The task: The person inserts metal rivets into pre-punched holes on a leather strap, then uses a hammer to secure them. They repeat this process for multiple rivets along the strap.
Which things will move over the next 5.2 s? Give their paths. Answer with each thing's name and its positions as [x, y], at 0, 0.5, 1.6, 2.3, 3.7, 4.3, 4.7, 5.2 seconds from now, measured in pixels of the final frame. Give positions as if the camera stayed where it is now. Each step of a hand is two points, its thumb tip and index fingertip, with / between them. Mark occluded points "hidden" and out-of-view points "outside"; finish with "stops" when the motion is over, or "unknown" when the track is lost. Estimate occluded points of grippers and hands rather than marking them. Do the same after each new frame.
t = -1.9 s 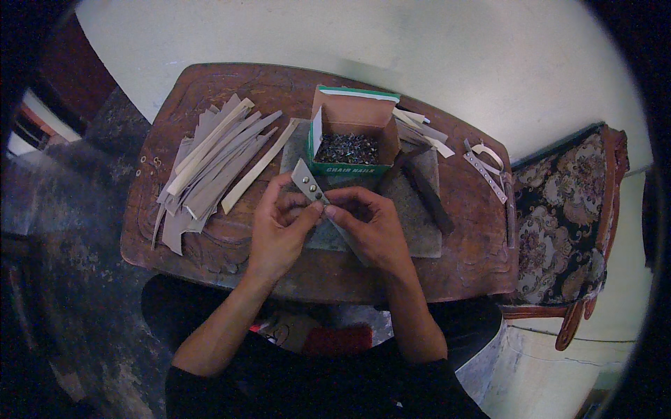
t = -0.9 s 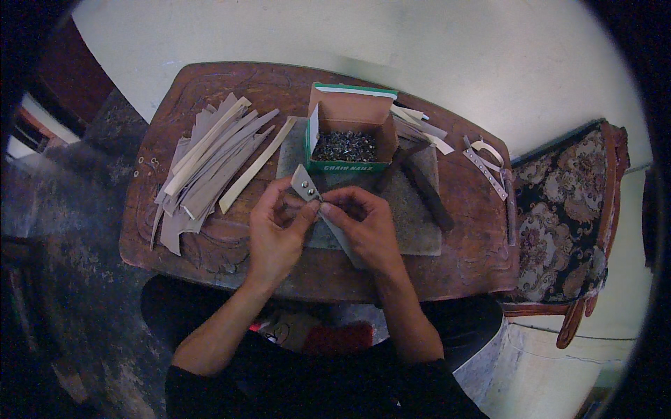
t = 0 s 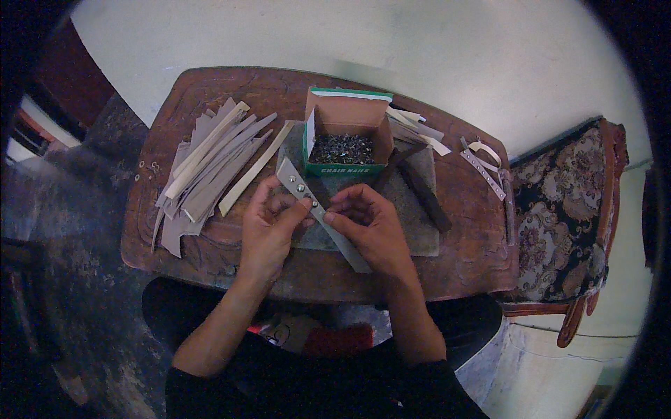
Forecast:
grey leather strap: [321, 215] [324, 223] [322, 229] [319, 224] [321, 217] [321, 212] stops
small metal rivet: hidden hidden hidden hidden hidden [340, 155] [331, 209] [325, 215]
left hand: [308, 202]/[296, 179] [315, 207]/[298, 180] [300, 198]/[292, 187] [293, 194]/[288, 185] [315, 215]/[298, 189] [314, 212]/[306, 196] [311, 208]/[309, 202] [313, 211]/[312, 202]
right hand: [327, 218]/[334, 202] [329, 227]/[338, 216] [343, 153]/[347, 144] [350, 148]/[351, 144] [347, 149]/[348, 139] [348, 164]/[344, 154] [339, 217]/[337, 209] [333, 221]/[330, 212]

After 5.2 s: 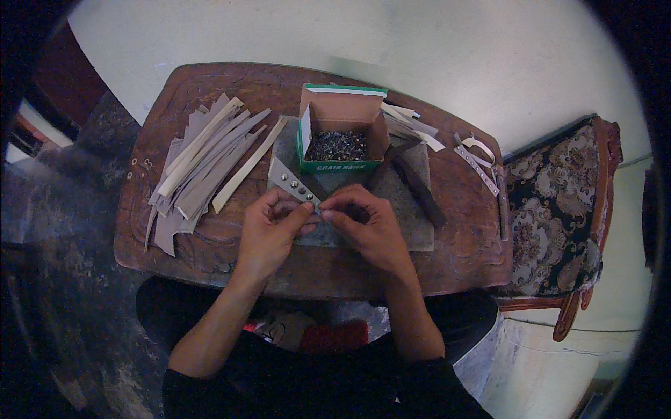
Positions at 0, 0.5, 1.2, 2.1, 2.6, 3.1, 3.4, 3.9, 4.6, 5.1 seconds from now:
grey leather strap: [319, 207] [320, 208] [317, 208] [316, 205] [315, 207] [316, 205] [318, 208] [315, 208] [319, 212] [326, 219]
small metal rivet: [309, 196] [309, 197] hidden hidden hidden hidden hidden [308, 193] [314, 202] [318, 208]
left hand: [308, 207]/[306, 198] [310, 206]/[308, 200] [306, 204]/[306, 205] [303, 206]/[305, 205] [302, 207]/[304, 202] [302, 204]/[304, 201] [304, 204]/[307, 204] [304, 202]/[304, 198] [307, 201]/[307, 207] [304, 192]/[305, 200]
right hand: [328, 217]/[326, 208] [321, 216]/[324, 209] [319, 213]/[319, 208] [316, 210]/[318, 206] [317, 210]/[318, 206] [319, 206]/[321, 201] [321, 209]/[321, 200] [320, 214]/[322, 199] [324, 221]/[328, 200] [332, 230]/[330, 212]

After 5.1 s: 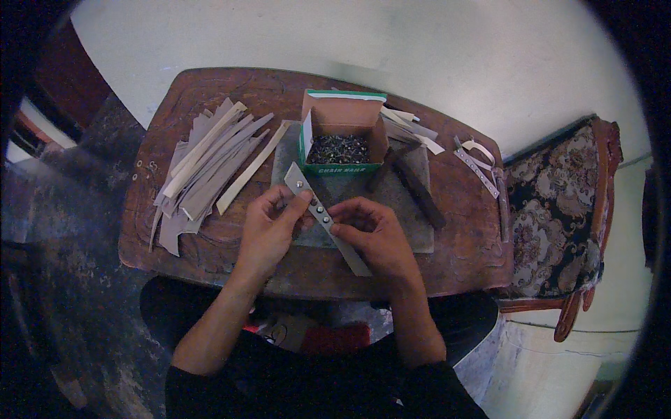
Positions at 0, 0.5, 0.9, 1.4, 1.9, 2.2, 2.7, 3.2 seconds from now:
grey leather strap: [327, 221] [333, 224] [334, 220] [321, 215] [315, 208] [314, 206] [317, 204] [322, 206]
small metal rivet: [320, 209] [325, 212] [326, 208] [317, 202] [308, 196] stops
small metal rivet: [326, 219] [331, 222] hidden hidden hidden hidden [312, 198] [317, 202]
left hand: [306, 194]/[307, 202] [307, 199]/[300, 189] [304, 196]/[303, 193] [310, 207]/[311, 207] [306, 200]/[308, 196] [307, 200]/[306, 197] [315, 209]/[306, 196] [316, 209]/[309, 198]
right hand: [333, 231]/[331, 214] [335, 229]/[334, 218] [335, 217]/[334, 213] [345, 156]/[343, 148] [336, 154]/[329, 147] [336, 154]/[334, 146] [357, 137]/[355, 131] [342, 214]/[349, 204]

